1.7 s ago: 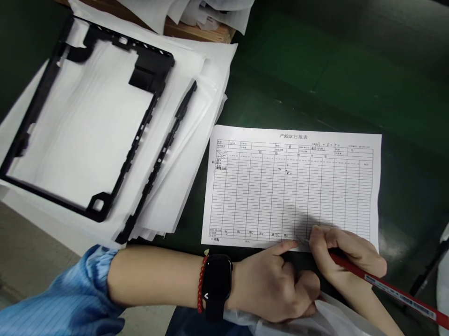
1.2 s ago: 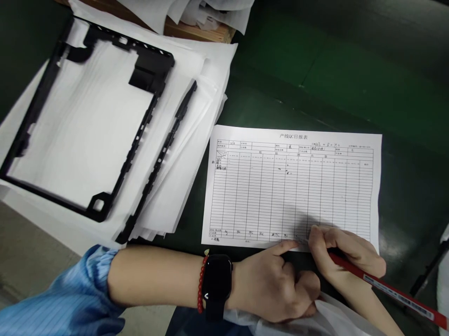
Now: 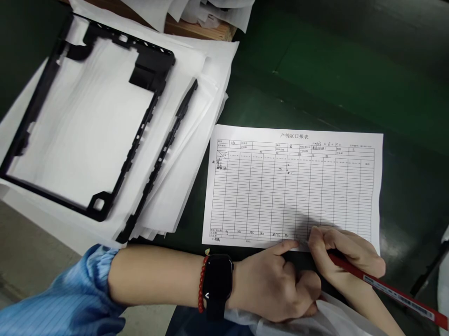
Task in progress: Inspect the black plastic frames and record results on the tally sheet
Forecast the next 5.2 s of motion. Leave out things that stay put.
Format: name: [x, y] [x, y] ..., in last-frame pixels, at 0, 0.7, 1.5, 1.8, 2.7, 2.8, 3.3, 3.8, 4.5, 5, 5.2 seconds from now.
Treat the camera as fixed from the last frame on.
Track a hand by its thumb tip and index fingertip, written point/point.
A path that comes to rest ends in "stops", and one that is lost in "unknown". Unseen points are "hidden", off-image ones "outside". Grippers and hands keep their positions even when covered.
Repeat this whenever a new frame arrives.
red pen: [374, 283] [380, 284] [378, 283] [378, 283] [378, 283] [378, 283] [379, 284] [352, 266] [378, 283] stops
white foam sleeve: [324, 321] [323, 322] [324, 321] [324, 321] [325, 322] [325, 322] [326, 322] [328, 300] [326, 325] stops
left hand: [323, 294]/[301, 281] [325, 297]/[301, 283] [323, 294]/[300, 282] [324, 297]/[301, 283] [321, 291]/[299, 283] [322, 293]/[299, 283] [323, 294]/[301, 282] [314, 301]/[293, 279] [326, 300]/[301, 284] [326, 299]/[301, 283] [322, 295]/[298, 283]
right hand: [314, 221]/[336, 259] [317, 220]/[332, 256] [315, 221]/[329, 256] [316, 221]/[331, 256] [316, 221]/[329, 257] [317, 221]/[329, 256] [316, 220]/[330, 256] [314, 230]/[322, 254] [320, 221]/[331, 257] [318, 221]/[333, 258] [319, 221]/[334, 259]

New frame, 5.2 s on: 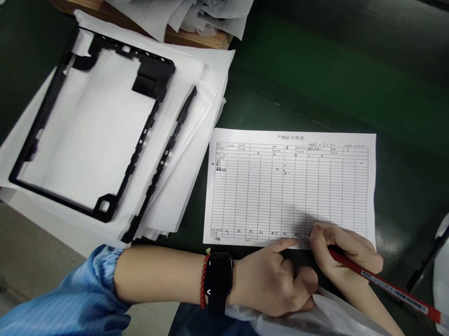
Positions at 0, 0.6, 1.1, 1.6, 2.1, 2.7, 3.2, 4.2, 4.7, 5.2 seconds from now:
red pen: [369, 276] [410, 271] [426, 296] [411, 285] [406, 308] [372, 283] [379, 289] [413, 291] [362, 239] hidden
paper tally sheet: [291, 188] [291, 188] [291, 188] [291, 188] [291, 188] [291, 188] [291, 188] [291, 188] [297, 183] [318, 184]
white foam sleeve: [323, 318] [324, 321] [328, 303] [320, 299] [331, 306] [316, 298] [312, 285] [322, 284] [314, 296] outside
left hand: [318, 290]/[297, 279] [321, 296]/[296, 279] [309, 281]/[289, 278] [312, 290]/[285, 283] [321, 293]/[290, 277] [312, 278]/[290, 263] [307, 267]/[289, 255] [312, 279]/[289, 268] [312, 283]/[288, 268] outside/[310, 334]
right hand: [315, 219]/[331, 255] [350, 213]/[357, 255] [404, 236]/[364, 236] [385, 233]/[380, 226] [349, 241]/[345, 245] [333, 244]/[320, 232] [345, 257]/[319, 231] [373, 252]/[348, 245] [343, 228]/[341, 211] unknown

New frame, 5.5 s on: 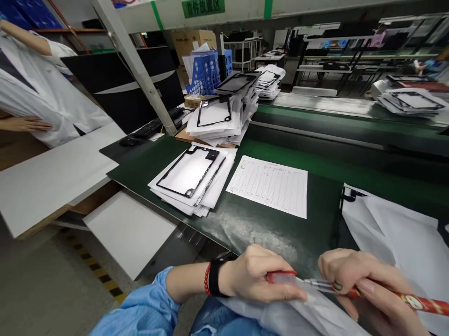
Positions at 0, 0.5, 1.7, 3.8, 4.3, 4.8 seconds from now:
red pen: [386, 296] outside [324, 217] [340, 216] stops
clear and red pen cap: [282, 277] outside [310, 200] [343, 204] stops
white foam sleeve: [302, 315] outside [269, 327] hidden [167, 176] [167, 176]
black plastic frame: hidden hidden hidden hidden [365, 249] [316, 301]
left hand: [308, 301]/[290, 280] outside [281, 262]/[258, 252] unknown

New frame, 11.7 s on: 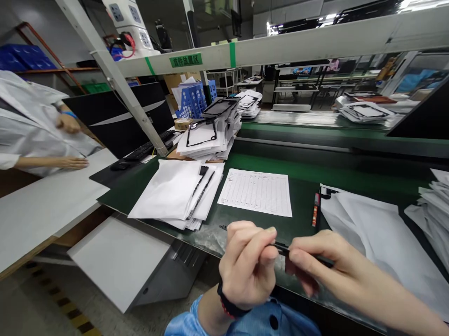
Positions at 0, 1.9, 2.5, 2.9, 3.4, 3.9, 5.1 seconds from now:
black plastic frame: [284, 250] [271, 271] [284, 272] [298, 267] [299, 276] [303, 278] [312, 280]
left hand: [272, 244]/[279, 232] [175, 226]/[191, 221] [181, 221]/[189, 222] [268, 243]/[279, 239] [282, 303]/[302, 285] [293, 285]/[303, 285] [331, 304]/[302, 317]

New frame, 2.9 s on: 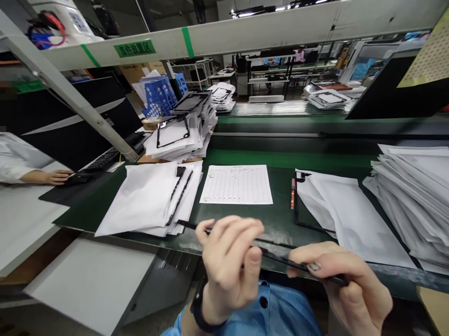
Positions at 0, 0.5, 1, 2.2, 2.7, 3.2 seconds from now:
black plastic frame: [267, 250] [268, 259] [271, 259] [279, 260] [276, 260] [268, 246]
left hand: [238, 233]/[252, 227] [247, 290]/[270, 266] [258, 270]/[270, 267] [292, 278]/[274, 295] [270, 266]/[273, 289] [253, 258]/[236, 262]
right hand: [355, 289]/[311, 271] [386, 303]/[348, 298] [391, 302]/[354, 309] [316, 301]/[288, 293] [315, 287]/[290, 288] [310, 262]/[293, 241]

